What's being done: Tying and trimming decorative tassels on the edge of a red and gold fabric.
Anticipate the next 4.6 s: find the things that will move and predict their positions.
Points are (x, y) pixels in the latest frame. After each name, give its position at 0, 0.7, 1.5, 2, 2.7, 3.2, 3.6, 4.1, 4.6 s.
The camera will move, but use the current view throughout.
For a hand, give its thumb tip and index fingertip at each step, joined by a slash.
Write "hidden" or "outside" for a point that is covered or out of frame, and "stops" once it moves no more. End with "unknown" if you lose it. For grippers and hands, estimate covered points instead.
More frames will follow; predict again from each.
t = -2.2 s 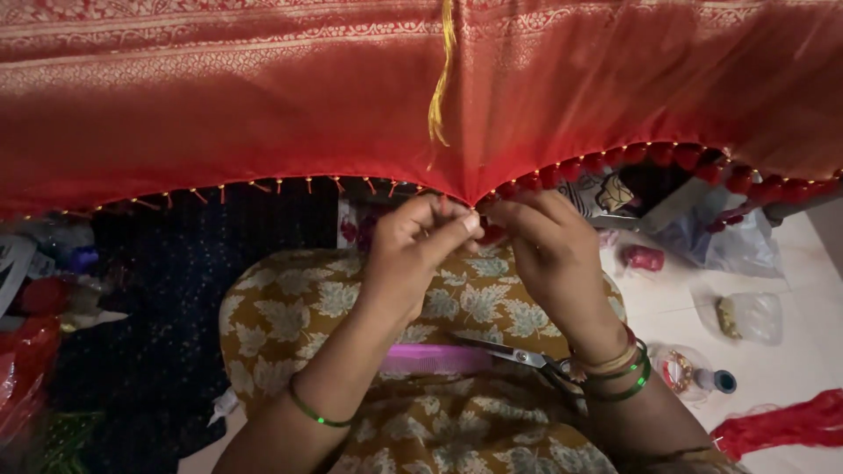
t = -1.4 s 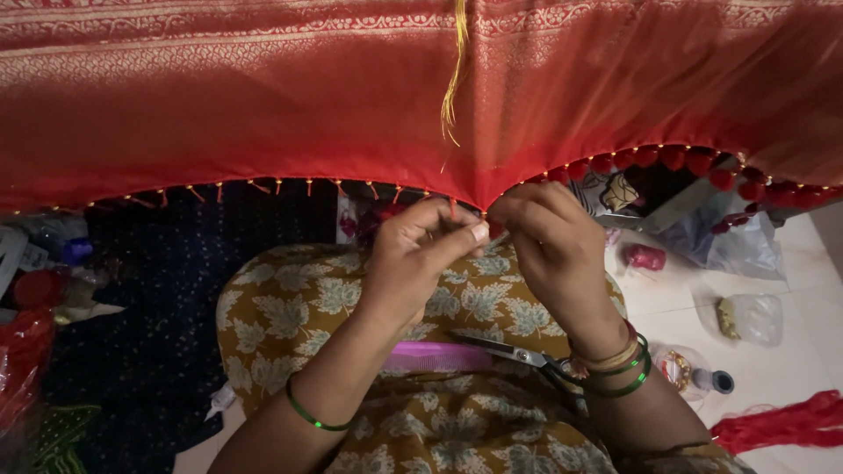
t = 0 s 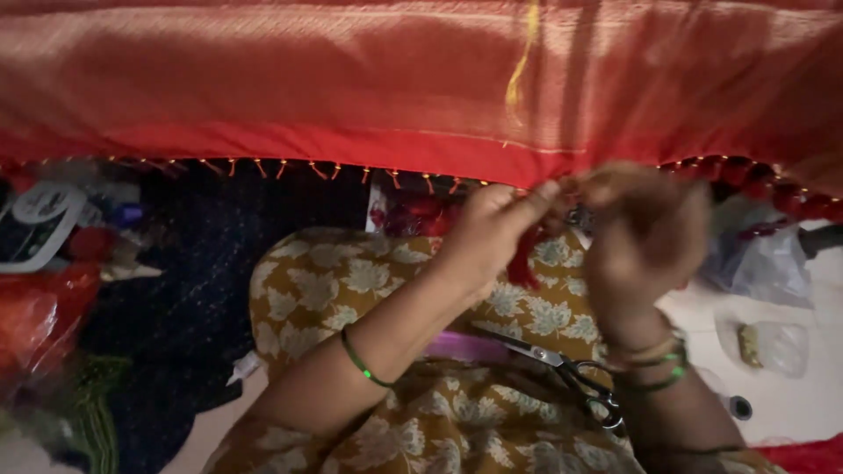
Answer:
red and gold fabric: (461, 79) (515, 80) (507, 98) (510, 95) (514, 80) (511, 72) (512, 75) (497, 68) (508, 69)
red thread tassel: (524, 257) (545, 249) (513, 272) (564, 226) (611, 289) (605, 275) (532, 279) (503, 225) (531, 207)
thin metal hook needle: hidden (588, 183) (580, 210) hidden hidden hidden (548, 360) hidden hidden
left hand: (552, 192)/(566, 208) (559, 202)/(568, 215) (545, 228)/(526, 236) (543, 231)/(546, 229) (538, 202)/(532, 209) (532, 194)/(540, 207) (521, 210)/(533, 201) (498, 219)/(506, 218) (521, 202)/(526, 201)
right hand: (608, 178)/(624, 186) (637, 156)/(645, 151) (620, 197)/(637, 196) (664, 256)/(688, 252) (769, 465)/(752, 422) (800, 438)/(748, 399) (612, 352)/(598, 344) (521, 191)/(507, 199) (538, 209)/(529, 207)

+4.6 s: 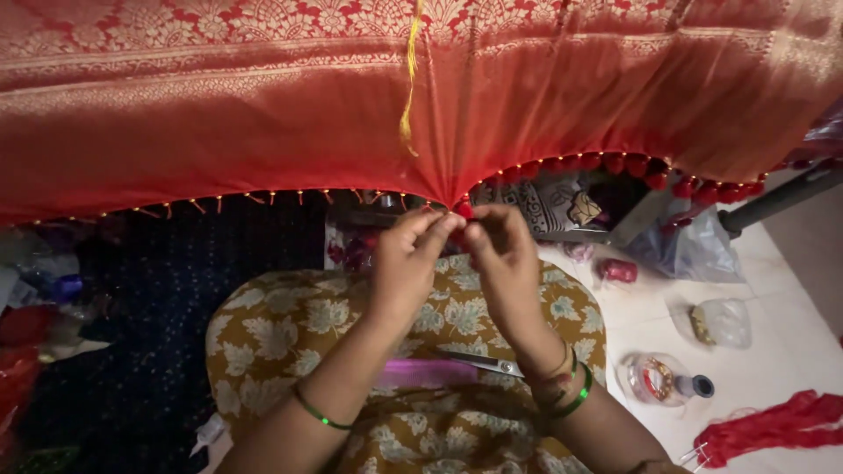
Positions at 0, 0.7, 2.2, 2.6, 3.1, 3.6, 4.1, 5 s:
red and gold fabric: (419, 99) (409, 150) (434, 97) (422, 98) (423, 98) (434, 80) (428, 87) (416, 101)
red thread tassel: (462, 224) (462, 244) (451, 245) (440, 250) (462, 249) (466, 258) (470, 268) (447, 271)
pink comb: (421, 373) (421, 373) (541, 276) (429, 333) stops
left hand: (451, 220)/(458, 218) (454, 208)/(465, 205) (453, 200)/(466, 207) (444, 234)/(458, 233) (466, 225)/(479, 225) (447, 219)/(451, 218) (452, 214)/(468, 218) (454, 212)/(467, 219)
right hand: (467, 224)/(460, 224) (474, 257)/(476, 252) (499, 283)/(491, 277) (468, 247)/(466, 246) (472, 234)/(454, 244) (433, 178)/(424, 178) (553, 303)/(535, 306) (442, 285)/(453, 236)

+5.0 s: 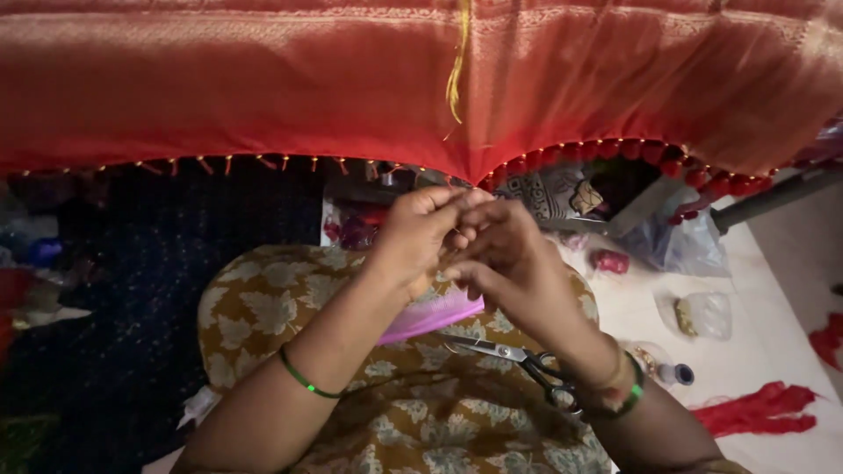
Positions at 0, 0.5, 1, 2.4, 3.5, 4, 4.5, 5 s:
red and gold fabric: (441, 79) (451, 72) (430, 61) (460, 64) (470, 78) (467, 80) stops
red thread tassel: (462, 255) (450, 256) hidden hidden (460, 239) (457, 220) (460, 205) (466, 243)
gold thread strand: hidden hidden hidden (468, 188) (466, 196) (462, 195) (477, 208) (457, 195)
left hand: (473, 196)/(484, 204) (468, 220)/(469, 215) (443, 195)/(439, 190) (448, 201)/(450, 192) (452, 195)/(452, 206) (448, 199)/(444, 194) (470, 219)/(470, 210) (456, 213)/(452, 211)
right hand: (461, 268)/(474, 220) (473, 187)/(467, 180) (453, 157)/(452, 153) (501, 219)/(479, 204) (480, 198)/(481, 204) (478, 200)/(481, 201) (502, 225)/(490, 212) (486, 219)/(463, 197)

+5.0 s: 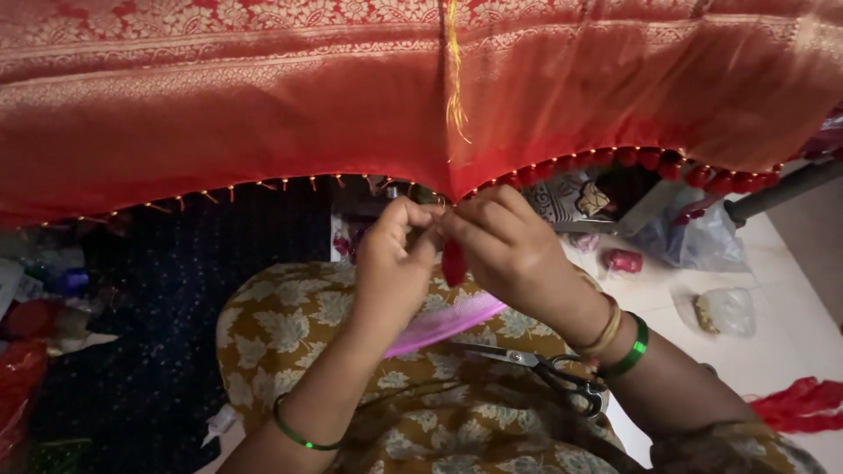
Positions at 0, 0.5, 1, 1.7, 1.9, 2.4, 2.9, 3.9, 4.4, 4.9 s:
red and gold fabric: (437, 92) (453, 92) (454, 91) (451, 93) (448, 89) (433, 96) (437, 87) (443, 101) (430, 92) (440, 109)
red thread tassel: (453, 258) (454, 227) (457, 237) (462, 252) (444, 232) (450, 247) (440, 244) (463, 259) (446, 220) (425, 230)
gold thread strand: (441, 209) (457, 218) (460, 220) (464, 223) (449, 205) (464, 215) (443, 196) (466, 225) (451, 231) hidden
left hand: (443, 226)/(438, 224) (455, 237)/(454, 240) (451, 248)/(453, 247) (438, 224)/(440, 219) (427, 202)/(424, 205) (448, 213)/(447, 209) (441, 212)/(443, 213) (437, 222)/(430, 228) (439, 247)/(438, 245) (418, 212)/(412, 216)
right hand: (472, 234)/(444, 215) (481, 207)/(480, 203) (483, 184)/(482, 181) (482, 229)/(478, 222) (499, 230)/(468, 216) (482, 239)/(469, 228) (465, 216)/(459, 195) (506, 226)/(512, 223) (458, 263)/(454, 256) (549, 435)/(538, 402)

